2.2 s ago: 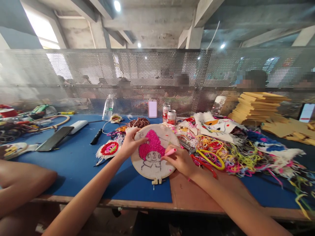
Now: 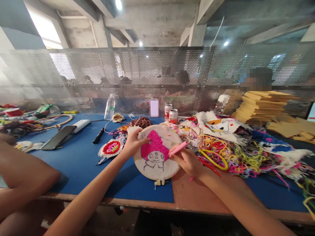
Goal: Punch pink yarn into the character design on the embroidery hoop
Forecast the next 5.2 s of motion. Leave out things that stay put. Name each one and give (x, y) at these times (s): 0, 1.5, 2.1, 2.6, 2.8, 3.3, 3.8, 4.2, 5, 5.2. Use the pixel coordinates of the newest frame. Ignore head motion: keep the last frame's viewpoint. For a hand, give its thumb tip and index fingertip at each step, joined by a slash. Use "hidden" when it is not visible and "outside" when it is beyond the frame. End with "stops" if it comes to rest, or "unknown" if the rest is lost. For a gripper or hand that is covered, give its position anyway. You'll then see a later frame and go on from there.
embroidery hoop with pink character design: (157, 153) (157, 153) (157, 153) (157, 153) (157, 154) (157, 154) (157, 153) (158, 153) (156, 160) (156, 160)
pink punch needle: (177, 149) (172, 157) (170, 155) (172, 150) (173, 149) (175, 148) (176, 152) (175, 154) (167, 146) (167, 146)
left hand: (151, 139)/(147, 134) (151, 139)/(148, 135) (150, 139)/(148, 135) (150, 139)/(147, 135) (150, 139)/(148, 135) (150, 140)/(148, 135) (142, 129)/(142, 137) (143, 131)/(145, 136) (171, 148)/(169, 152) (170, 147)/(168, 152)
right hand: (172, 155)/(171, 156) (167, 160)/(167, 162) (166, 160)/(167, 161) (168, 156)/(168, 157) (168, 155)/(168, 156) (171, 153)/(169, 154) (170, 158)/(169, 158) (169, 159)/(169, 159) (178, 157)/(179, 156) (201, 154)/(202, 154)

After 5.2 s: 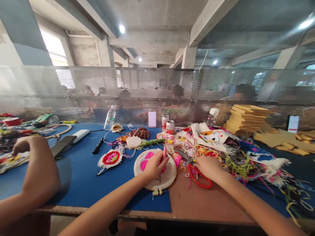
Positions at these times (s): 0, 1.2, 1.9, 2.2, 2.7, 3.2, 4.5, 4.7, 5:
pink punch needle: (164, 155) (163, 153) (160, 150) stops
large scissors with red and yellow handles: (193, 164) (210, 141) (197, 174) (193, 173) (192, 172) (192, 172) (192, 172) (190, 171) (189, 171)
left hand: (168, 157)/(165, 162) (167, 156)/(166, 160) (164, 152)/(164, 155) (164, 152)/(164, 154) (164, 152)/(164, 155) (164, 153)/(161, 157) (163, 152)/(164, 154) stops
right hand: (196, 164)/(197, 164) (215, 148)/(217, 138) (199, 183)/(198, 169) (197, 182)/(194, 168) (196, 179)/(194, 168) (196, 179)/(196, 172) (198, 178)/(196, 169) (196, 175)/(193, 168) (196, 174)/(191, 166)

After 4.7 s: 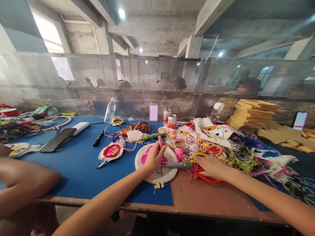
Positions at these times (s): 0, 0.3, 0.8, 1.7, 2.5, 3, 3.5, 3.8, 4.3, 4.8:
pink punch needle: (160, 144) (161, 144) (151, 139) (161, 146) (175, 141) (177, 140) (177, 139) (175, 141) stops
large scissors with red and yellow handles: (192, 166) (191, 165) (195, 163) (206, 163) stops
left hand: (165, 146)/(165, 149) (165, 146)/(166, 149) (155, 137)/(156, 141) (168, 148)/(166, 147) (149, 145)/(143, 145) (153, 142)/(152, 145) (151, 149)/(152, 141) stops
right hand: (198, 170)/(195, 162) (197, 169)/(192, 160) (201, 167)/(200, 163) (156, 157)/(157, 157) (171, 142)/(172, 148) (174, 140)/(174, 146) (173, 140)/(172, 147) (170, 143)/(170, 149) (170, 144)/(171, 150) (170, 146)/(170, 151)

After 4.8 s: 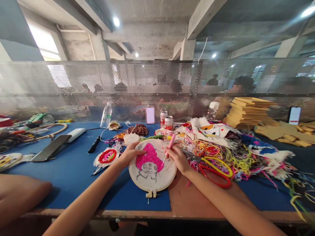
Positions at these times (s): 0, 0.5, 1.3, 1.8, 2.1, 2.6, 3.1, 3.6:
pink punch needle: (171, 144) (171, 144) (181, 137) (174, 143) (173, 144) (173, 145) (171, 146) (166, 155)
left hand: (148, 151)/(147, 144) (142, 142)/(142, 144) (147, 153)/(148, 146) stops
right hand: (165, 148)/(167, 154) (165, 148)/(166, 153) (174, 142)/(172, 143) (167, 149)/(168, 149) (166, 150)/(167, 150) (165, 150)/(168, 152) (164, 152)/(166, 153) (159, 155)/(163, 158)

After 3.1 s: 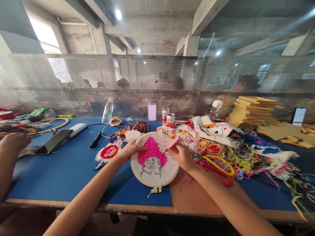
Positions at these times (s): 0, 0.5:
pink punch needle: (173, 144) (167, 152)

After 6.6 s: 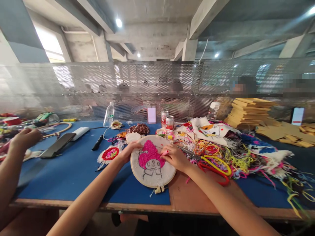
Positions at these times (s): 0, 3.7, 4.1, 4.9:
embroidery hoop with pink character design: (154, 162) (152, 155) (160, 143) (159, 141)
pink punch needle: (165, 153) (176, 142) (185, 135) (182, 137)
left hand: (25, 105)/(44, 120) (33, 134)/(45, 127) (115, 148)/(122, 135) (146, 142)/(147, 134)
right hand: (161, 157)/(163, 158) (169, 145)/(168, 148) (179, 137)/(181, 144) (177, 137)/(184, 143)

